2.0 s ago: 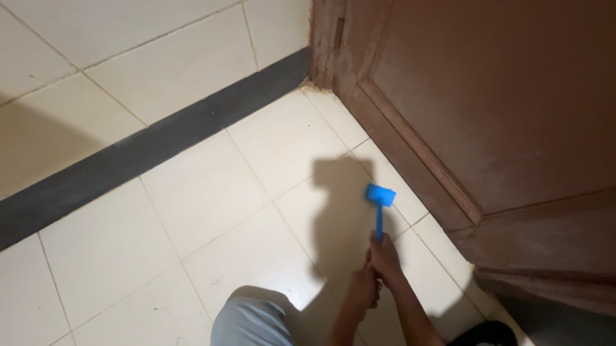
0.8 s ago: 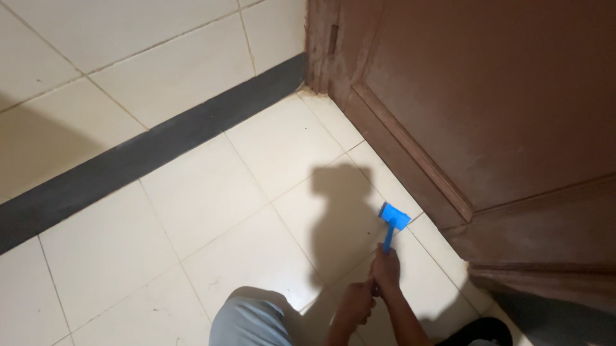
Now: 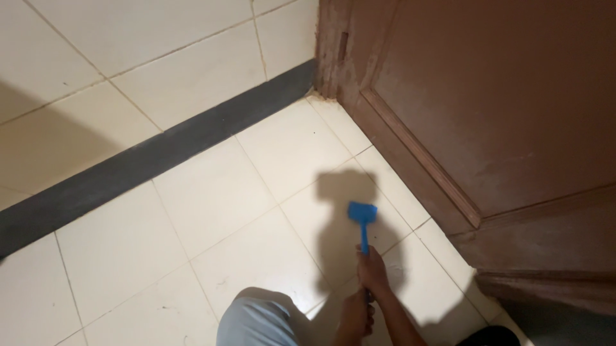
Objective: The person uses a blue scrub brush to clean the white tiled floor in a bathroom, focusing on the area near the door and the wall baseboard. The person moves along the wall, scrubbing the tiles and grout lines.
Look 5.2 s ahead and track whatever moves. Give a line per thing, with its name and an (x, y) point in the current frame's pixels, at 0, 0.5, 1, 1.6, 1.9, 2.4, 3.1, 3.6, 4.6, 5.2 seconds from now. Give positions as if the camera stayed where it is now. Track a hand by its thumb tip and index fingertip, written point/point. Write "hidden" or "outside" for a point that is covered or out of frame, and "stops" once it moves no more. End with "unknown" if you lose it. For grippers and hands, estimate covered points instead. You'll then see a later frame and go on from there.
blue scrub brush: (364, 235) (356, 233) (346, 232) (328, 234) (321, 237) (319, 234) (325, 238) (326, 242) (336, 248) (340, 248)
left hand: (363, 286)/(374, 302) (356, 286)/(367, 299) (347, 283)/(362, 296) (338, 286)/(354, 303) (333, 287)/(348, 305) (331, 286)/(344, 303) (337, 288)/(350, 303) (342, 289)/(357, 304) (352, 293)/(370, 295) (349, 294)/(361, 316)
right hand: (361, 248)/(360, 248) (352, 249)/(353, 247) (341, 250)/(343, 249) (330, 254)/(331, 252) (322, 255)/(326, 252) (318, 250)/(322, 238) (326, 254)/(331, 242) (328, 259)/(331, 248) (337, 268)/(340, 256) (338, 262)/(344, 250)

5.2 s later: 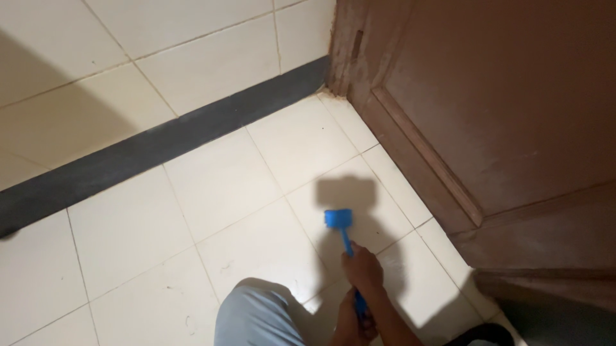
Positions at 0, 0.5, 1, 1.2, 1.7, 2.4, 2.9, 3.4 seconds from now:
blue scrub brush: (346, 239) (354, 239) (366, 240) (369, 239) (395, 242) (402, 247) (385, 248) (358, 247)
left hand: (351, 286)/(362, 306) (353, 285)/(367, 302) (356, 285)/(369, 302) (361, 287)/(373, 301) (376, 295)/(388, 302) (383, 299)/(392, 305) (385, 299)/(392, 310) (372, 301)/(382, 314)
right hand: (343, 253)/(349, 242) (352, 250)/(356, 252) (357, 249)/(357, 257) (363, 247)/(366, 254) (386, 255)/(386, 257) (394, 260)/(392, 261) (379, 257)/(379, 266) (354, 260)/(355, 265)

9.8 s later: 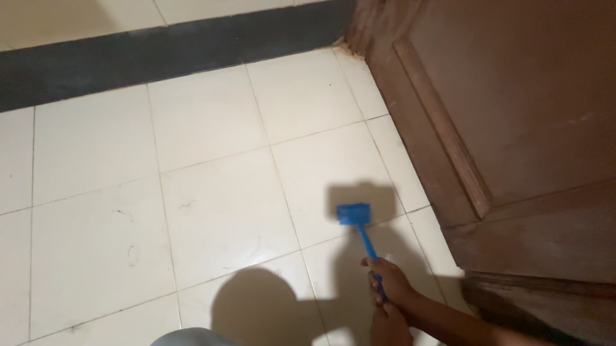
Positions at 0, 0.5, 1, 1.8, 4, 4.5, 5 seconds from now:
blue scrub brush: (366, 240) (392, 230) (364, 235) (333, 227) (400, 241) (386, 229) (330, 196)
right hand: (372, 259)/(363, 265) (392, 246)/(383, 250) (377, 250)/(369, 256) (331, 252)/(328, 250) (398, 262)/(392, 269) (382, 244)/(379, 251) (327, 219)/(326, 223)

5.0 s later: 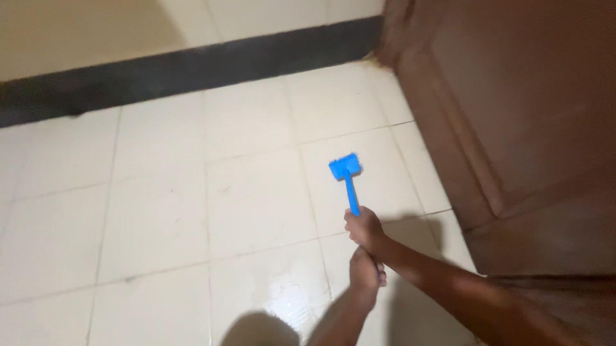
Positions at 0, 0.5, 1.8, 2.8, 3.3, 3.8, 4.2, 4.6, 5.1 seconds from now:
blue scrub brush: (351, 194) (324, 194) (298, 181) (243, 174) (229, 183) (241, 183) (232, 189) (230, 185) (241, 187)
left hand: (362, 248)/(377, 258) (330, 242)/(345, 255) (324, 237)/(325, 234) (267, 200)/(268, 202) (249, 212)/(248, 215) (269, 227)/(275, 234) (280, 242)/(273, 245) (249, 223)/(250, 228) (258, 220)/(262, 227)
right hand: (346, 215)/(346, 219) (319, 216)/(318, 215) (302, 200)/(302, 206) (249, 186)/(245, 186) (229, 201)/(239, 180) (232, 199)/(232, 186) (240, 211)/(218, 189) (239, 211)/(229, 185) (248, 204)/(243, 190)

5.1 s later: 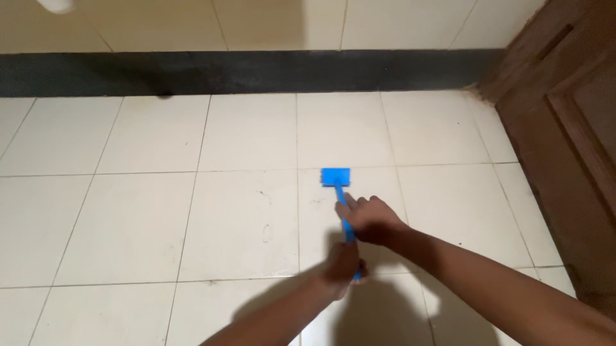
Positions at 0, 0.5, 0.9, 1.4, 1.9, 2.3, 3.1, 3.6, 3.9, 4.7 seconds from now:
blue scrub brush: (343, 202) (362, 199) (375, 200) (387, 195) (389, 206) (369, 211) (339, 213) (326, 215) (327, 211) (362, 235)
left hand: (355, 240)/(358, 248) (373, 250)/(376, 255) (389, 253)/(393, 255) (397, 246)/(403, 251) (394, 254)/(398, 266) (387, 261)/(392, 268) (361, 267)/(364, 269) (355, 266)/(360, 269) (358, 275)/(363, 276) (372, 300)/(376, 310)
right hand: (351, 222)/(346, 205) (369, 217)/(361, 204) (385, 216)/(375, 203) (394, 208)/(385, 197) (402, 224)/(391, 206) (383, 228)/(372, 208) (346, 233)/(336, 222) (336, 230)/(326, 219) (340, 230)/(327, 219) (374, 258)/(368, 242)

